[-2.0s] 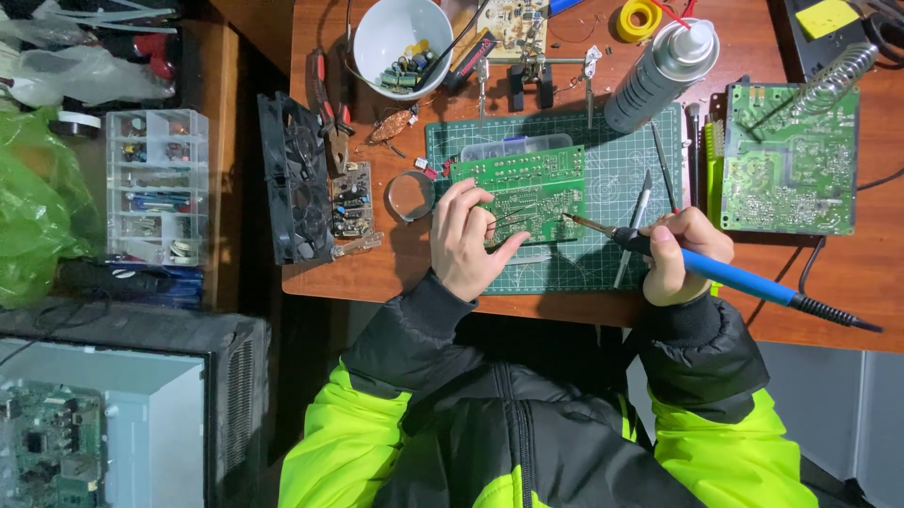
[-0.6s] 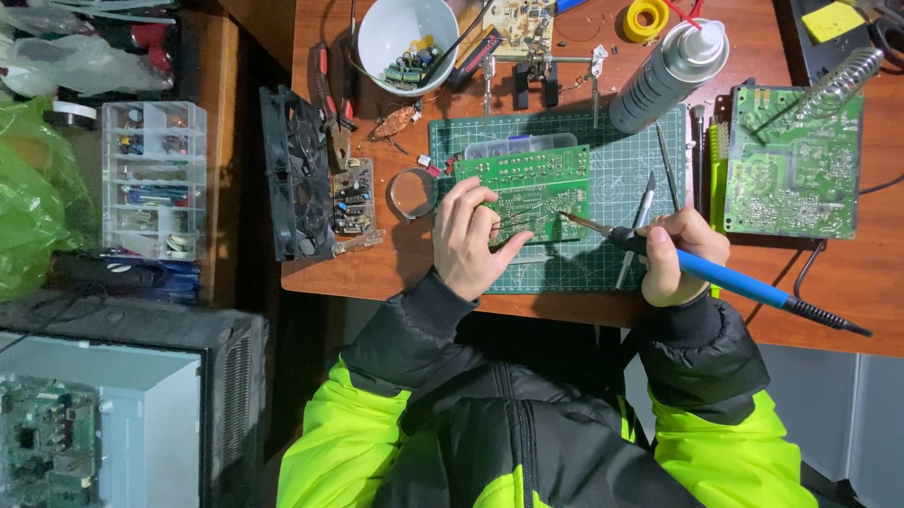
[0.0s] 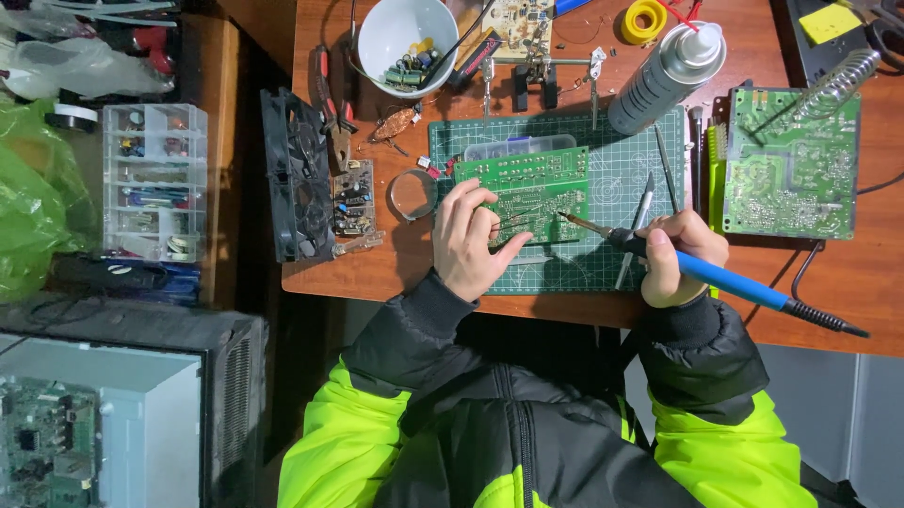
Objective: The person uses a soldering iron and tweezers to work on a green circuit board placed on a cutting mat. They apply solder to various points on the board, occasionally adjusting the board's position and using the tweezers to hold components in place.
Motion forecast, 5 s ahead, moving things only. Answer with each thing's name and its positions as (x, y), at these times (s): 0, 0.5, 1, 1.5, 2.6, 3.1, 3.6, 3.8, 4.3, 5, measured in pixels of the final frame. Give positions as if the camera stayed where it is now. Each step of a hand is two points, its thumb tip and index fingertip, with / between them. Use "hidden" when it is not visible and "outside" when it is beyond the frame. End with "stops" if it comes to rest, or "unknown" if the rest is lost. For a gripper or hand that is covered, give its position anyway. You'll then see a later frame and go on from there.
blue soldering iron: (713, 274) (712, 274) (724, 285) (701, 272) (753, 199) (784, 156) (772, 156) (769, 163) stops
left hand: (530, 232)/(489, 240) (530, 232)/(489, 241) (525, 226)/(486, 239) (521, 233)/(481, 256) stops
right hand: (658, 226)/(648, 246) (662, 229)/(648, 244) (681, 245)/(668, 249) (656, 220)/(656, 218) (763, 174)/(774, 149) (797, 135)/(807, 103) (740, 144)/(845, 124) (710, 166)/(826, 150) (652, 200)/(734, 172) (718, 226)/(756, 193)

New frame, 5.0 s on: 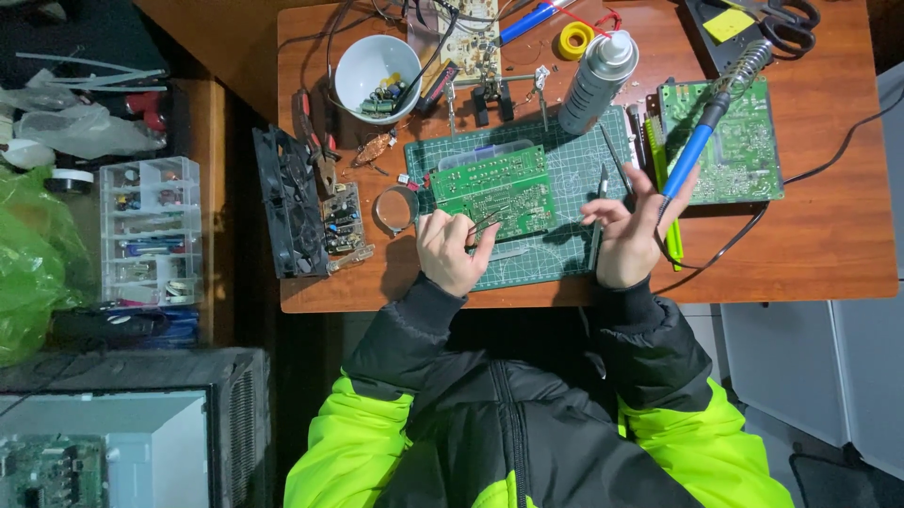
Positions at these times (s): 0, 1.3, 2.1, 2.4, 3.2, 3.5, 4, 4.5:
blue soldering iron: (695, 143) (710, 117) (713, 132) (695, 135) (676, 137) (672, 149) stops
metal tweezers: (482, 223) (485, 221) (485, 224) (486, 222) (484, 225) (484, 223) (481, 229) (482, 262)
coiled metal soldering iron holder: (743, 69) (743, 69) (716, 82) (706, 85) (701, 92) stops
left hand: (495, 225)/(464, 251) (498, 225)/(465, 252) (497, 225)/(466, 252) (497, 227)/(466, 253) (497, 227)/(466, 252) (496, 226)/(465, 252) (497, 236)/(464, 253) (459, 270)/(453, 257)
right hand: (665, 198)/(692, 168) (677, 161)/(713, 122) (705, 187)/(708, 142) (682, 201)/(685, 161) (648, 177)/(649, 153) (625, 193)/(699, 167) (578, 221)/(583, 203) (580, 218)/(597, 189)

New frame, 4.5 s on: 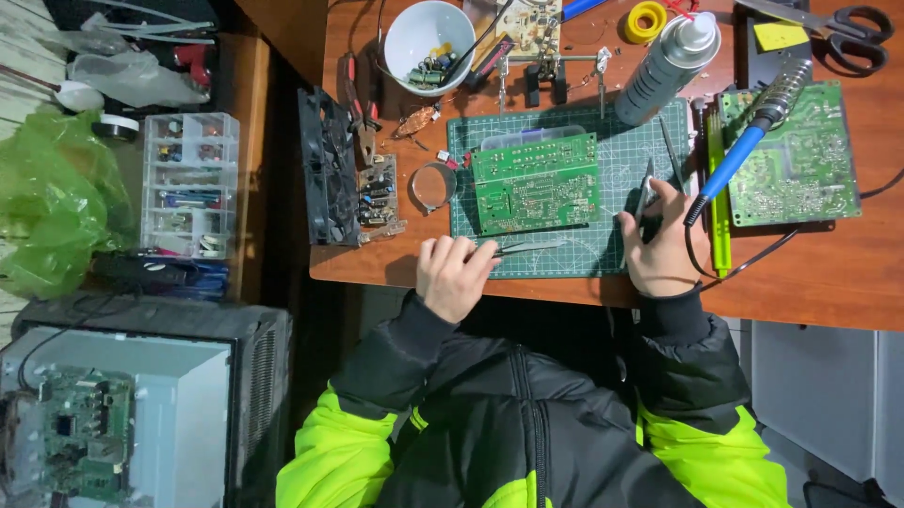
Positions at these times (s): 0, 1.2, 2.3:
metal tweezers: (520, 248) (543, 247) (545, 248)
silver craft knife: (640, 209) (625, 208) (587, 293)
left hand: (495, 254)/(491, 240) (541, 251)/(531, 247) (546, 254)/(537, 255)
right hand: (629, 214)/(653, 184) (630, 218)/(620, 210) (568, 275)/(570, 275)

